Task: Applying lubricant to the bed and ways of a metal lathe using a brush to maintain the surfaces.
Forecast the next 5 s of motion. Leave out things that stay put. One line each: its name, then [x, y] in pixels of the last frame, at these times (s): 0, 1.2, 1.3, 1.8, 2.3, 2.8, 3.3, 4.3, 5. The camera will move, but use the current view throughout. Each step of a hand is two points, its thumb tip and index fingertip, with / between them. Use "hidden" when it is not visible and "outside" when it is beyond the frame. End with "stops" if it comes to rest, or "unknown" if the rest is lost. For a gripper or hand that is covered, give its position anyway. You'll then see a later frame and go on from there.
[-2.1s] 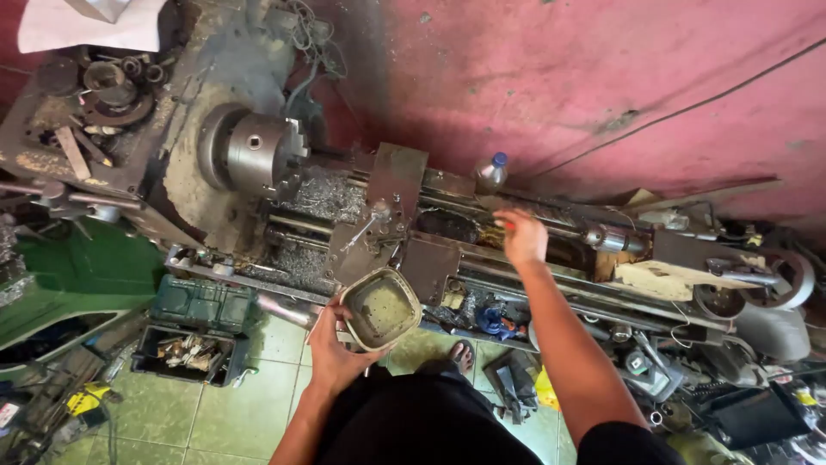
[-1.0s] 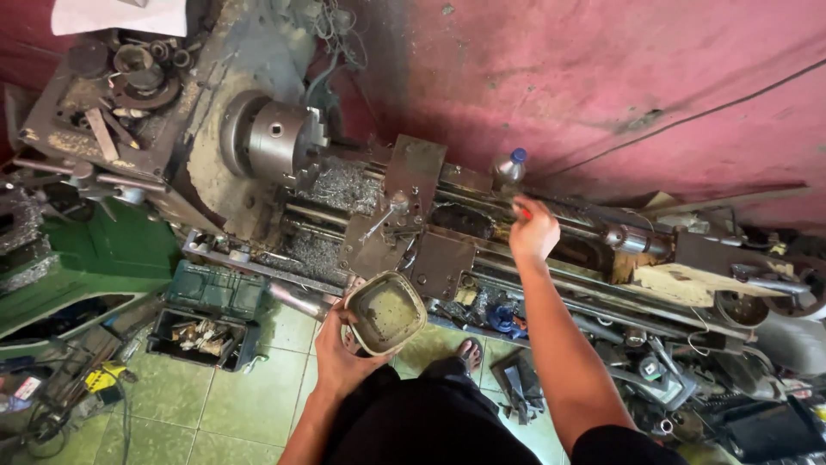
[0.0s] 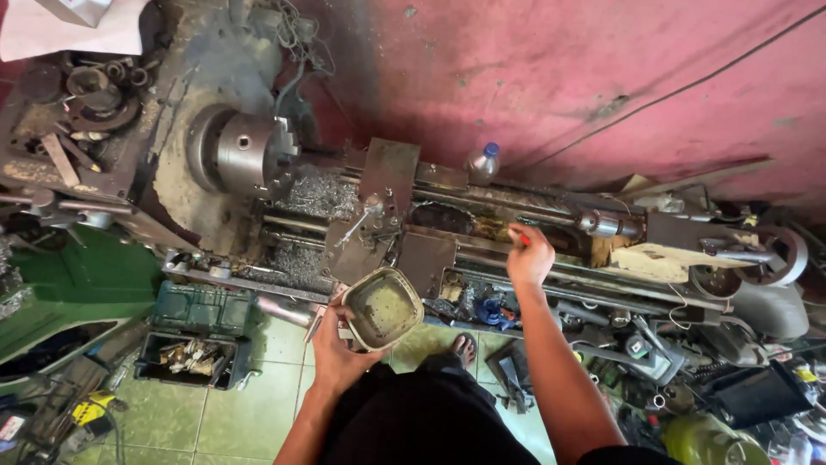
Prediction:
square plastic oil container: [382, 309] [388, 308] [389, 307] [410, 300] [403, 307] [390, 313] [384, 314] [384, 317] [397, 311]
red-handled paintbrush: [516, 234] [508, 231] [506, 228] [506, 242] [441, 224] [458, 210] [449, 213] [486, 216] [499, 252]
left hand: [391, 346]/[353, 311] [393, 348]/[357, 316] [392, 344]/[358, 312] [407, 337]/[377, 303] [405, 349]/[370, 313] [395, 353]/[356, 323] [385, 352]/[352, 325] [390, 359]/[352, 327] [398, 351]/[365, 320]
right hand: [517, 232]/[510, 227] [505, 231]/[505, 234] [501, 223]/[504, 225] [501, 235]/[502, 237] [443, 214]/[449, 220] [454, 205]/[460, 208] [444, 217]/[443, 215] [480, 218]/[480, 218] [499, 254]/[494, 252]

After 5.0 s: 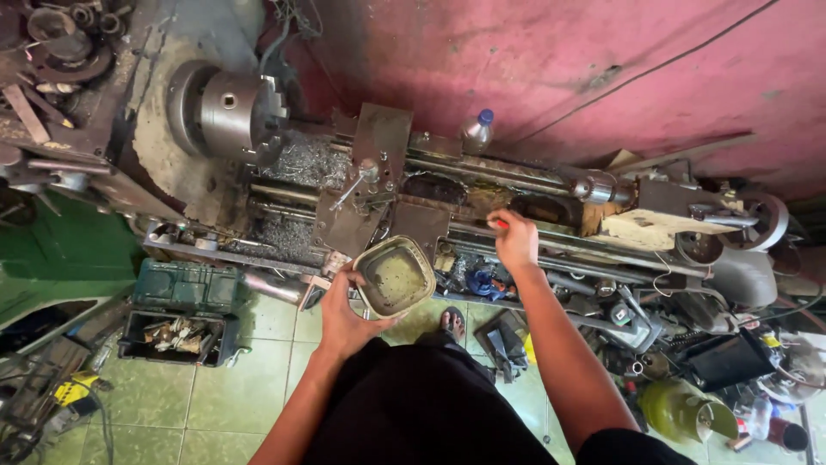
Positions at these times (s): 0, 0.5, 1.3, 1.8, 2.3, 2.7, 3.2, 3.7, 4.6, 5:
square plastic oil container: [394, 276] [410, 277] [429, 278] [437, 280] [441, 279] [435, 282] stops
red-handled paintbrush: [493, 221] [503, 227] [549, 220] [558, 233] [571, 241] [581, 237] [561, 231] [576, 236] [558, 230] [544, 224]
left hand: [395, 316]/[361, 285] [406, 318]/[376, 284] [429, 320]/[396, 285] [436, 320]/[404, 284] [441, 320]/[408, 282] [438, 321]/[401, 285] [440, 322]/[404, 284] [434, 325]/[400, 285] [432, 323]/[396, 286] [428, 319]/[398, 283]
right hand: [493, 223]/[488, 221] [506, 234]/[497, 231] [547, 224]/[545, 222] [558, 239]/[554, 233] [571, 247]/[564, 244] [580, 244]/[574, 238] [568, 240]/[552, 233] [583, 250]/[569, 242] [561, 244]/[551, 233] [558, 239]/[536, 221]

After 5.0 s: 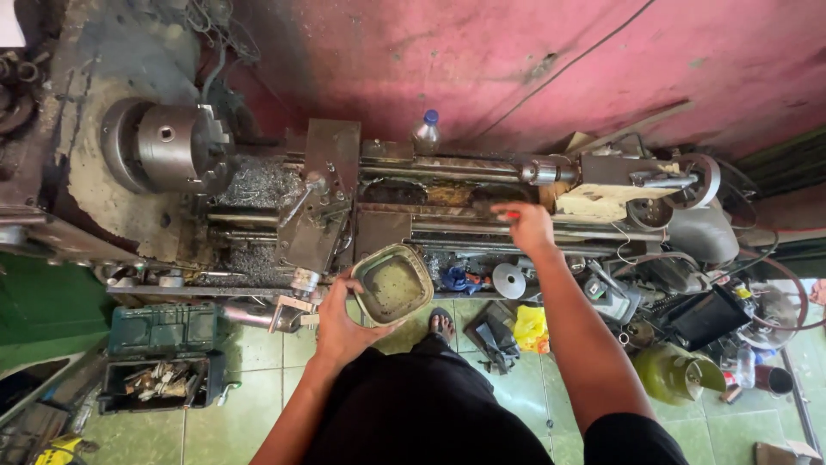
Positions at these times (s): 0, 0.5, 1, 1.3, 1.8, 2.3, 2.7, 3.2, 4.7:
square plastic oil container: [392, 284] [391, 289] [387, 288] [376, 283] [369, 284] [362, 283] [360, 285] [353, 287] [340, 294]
red-handled paintbrush: [499, 213] [497, 213] [475, 213] [482, 208] [459, 214] [454, 218] [444, 215] [440, 194] [414, 190]
left hand: [395, 322]/[360, 291] [400, 325]/[358, 294] [396, 325]/[354, 295] [384, 322]/[342, 293] [380, 321]/[338, 294] [370, 324]/[329, 299] [365, 324]/[326, 299] [364, 325]/[322, 302] [354, 330]/[309, 308]
right hand: [515, 225]/[492, 211] [502, 221]/[491, 212] [475, 218]/[469, 210] [479, 214]/[475, 213] [458, 221]/[457, 216] [459, 230]/[449, 224] [442, 225]/[445, 225] [438, 191]/[442, 200] [409, 191]/[412, 190]

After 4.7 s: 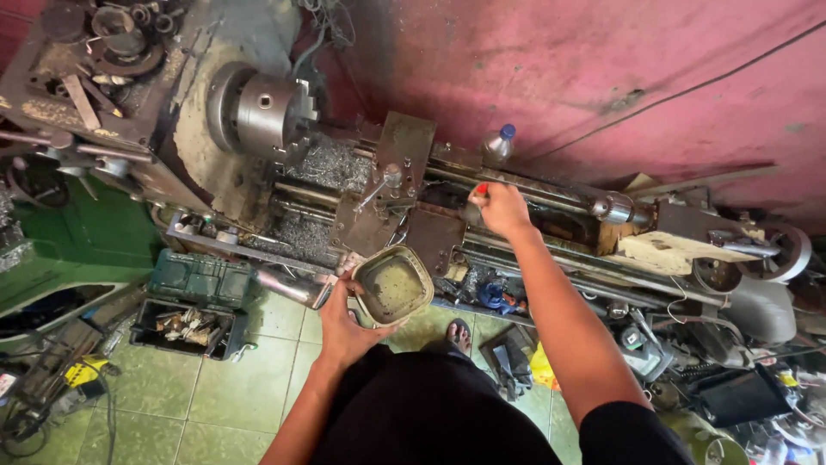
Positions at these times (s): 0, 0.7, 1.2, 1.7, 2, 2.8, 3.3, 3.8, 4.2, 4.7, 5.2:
square plastic oil container: [392, 285] [388, 286] [390, 285] [384, 287] [385, 288] [401, 277] [413, 271] [441, 275] [457, 280] [472, 290] [489, 297]
red-handled paintbrush: [476, 199] [459, 196] [448, 192] [444, 186] [459, 197] [491, 216] [500, 223] [517, 228] [529, 230] [547, 234] [560, 240]
left hand: [398, 324]/[362, 292] [394, 322]/[356, 294] [397, 322]/[357, 293] [395, 327]/[355, 296] [388, 324]/[353, 295] [401, 316]/[369, 282] [411, 312]/[382, 276] [441, 314]/[409, 277] [457, 319]/[427, 282] [472, 330]/[442, 293] [494, 334]/[460, 298]
right hand: [472, 198]/[474, 198] [447, 197]/[457, 195] [439, 192]/[445, 200] [437, 185]/[442, 195] [450, 194]/[456, 201] [488, 224]/[484, 222] [501, 235]/[492, 230] [517, 236]/[512, 231] [526, 240]/[519, 236] [546, 235]/[539, 232] [555, 243]/[546, 241]

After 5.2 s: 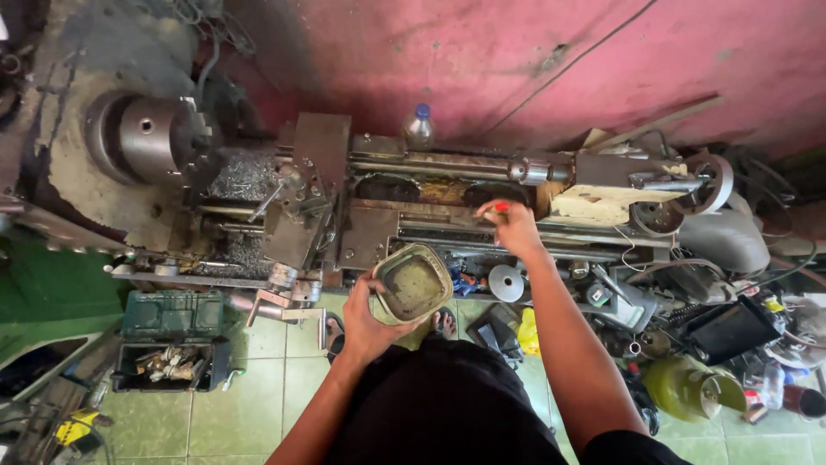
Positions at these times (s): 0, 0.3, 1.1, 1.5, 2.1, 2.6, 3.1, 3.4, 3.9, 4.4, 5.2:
square plastic oil container: [412, 284] [419, 285] [429, 288] [436, 283] [429, 279] [424, 277] [422, 276] [423, 277] [410, 285] [402, 289] [380, 293]
red-handled paintbrush: [489, 212] [501, 212] [521, 213] [516, 223] [530, 232] [520, 234] [526, 229] [514, 239] [515, 239] [533, 244] [465, 233]
left hand: [422, 320]/[382, 290] [428, 319]/[389, 291] [441, 323]/[399, 292] [443, 321]/[405, 289] [432, 316]/[399, 286] [426, 314]/[393, 283] [429, 311]/[392, 279] [430, 314]/[391, 280] [414, 321]/[378, 292] [412, 324]/[372, 297] [389, 330]/[348, 305]
right hand: [485, 216]/[477, 216] [496, 216]/[489, 216] [524, 221]/[515, 218] [522, 231]/[513, 225] [538, 243]/[523, 236] [522, 242]/[513, 236] [530, 241]/[517, 230] [517, 243]/[509, 241] [513, 241]/[509, 238] [534, 248]/[534, 245] [475, 242]/[460, 239]

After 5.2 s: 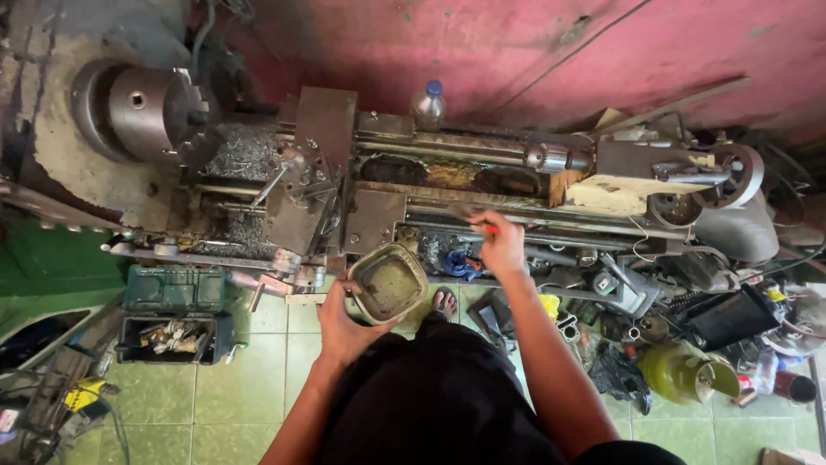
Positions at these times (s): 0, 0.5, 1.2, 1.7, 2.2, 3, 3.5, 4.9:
square plastic oil container: [387, 283] [393, 270] [392, 270] [373, 272] [374, 271] [388, 275] [383, 273] [383, 268]
red-handled paintbrush: [476, 221] [452, 230] [455, 240] [430, 238] [430, 231] [477, 235] [463, 211] [427, 240]
left hand: [396, 320]/[354, 294] [394, 307]/[361, 283] [391, 307]/[358, 278] [381, 310]/[342, 281] [383, 308]/[343, 283] [400, 310]/[354, 284] [389, 311]/[347, 284] [390, 307]/[349, 277]
right hand: [486, 231]/[470, 228] [467, 233]/[451, 228] [459, 251]/[447, 247] [441, 246]/[422, 248] [436, 237]/[422, 237] [477, 238]/[474, 239] [466, 206]/[465, 208] [432, 248]/[423, 247]

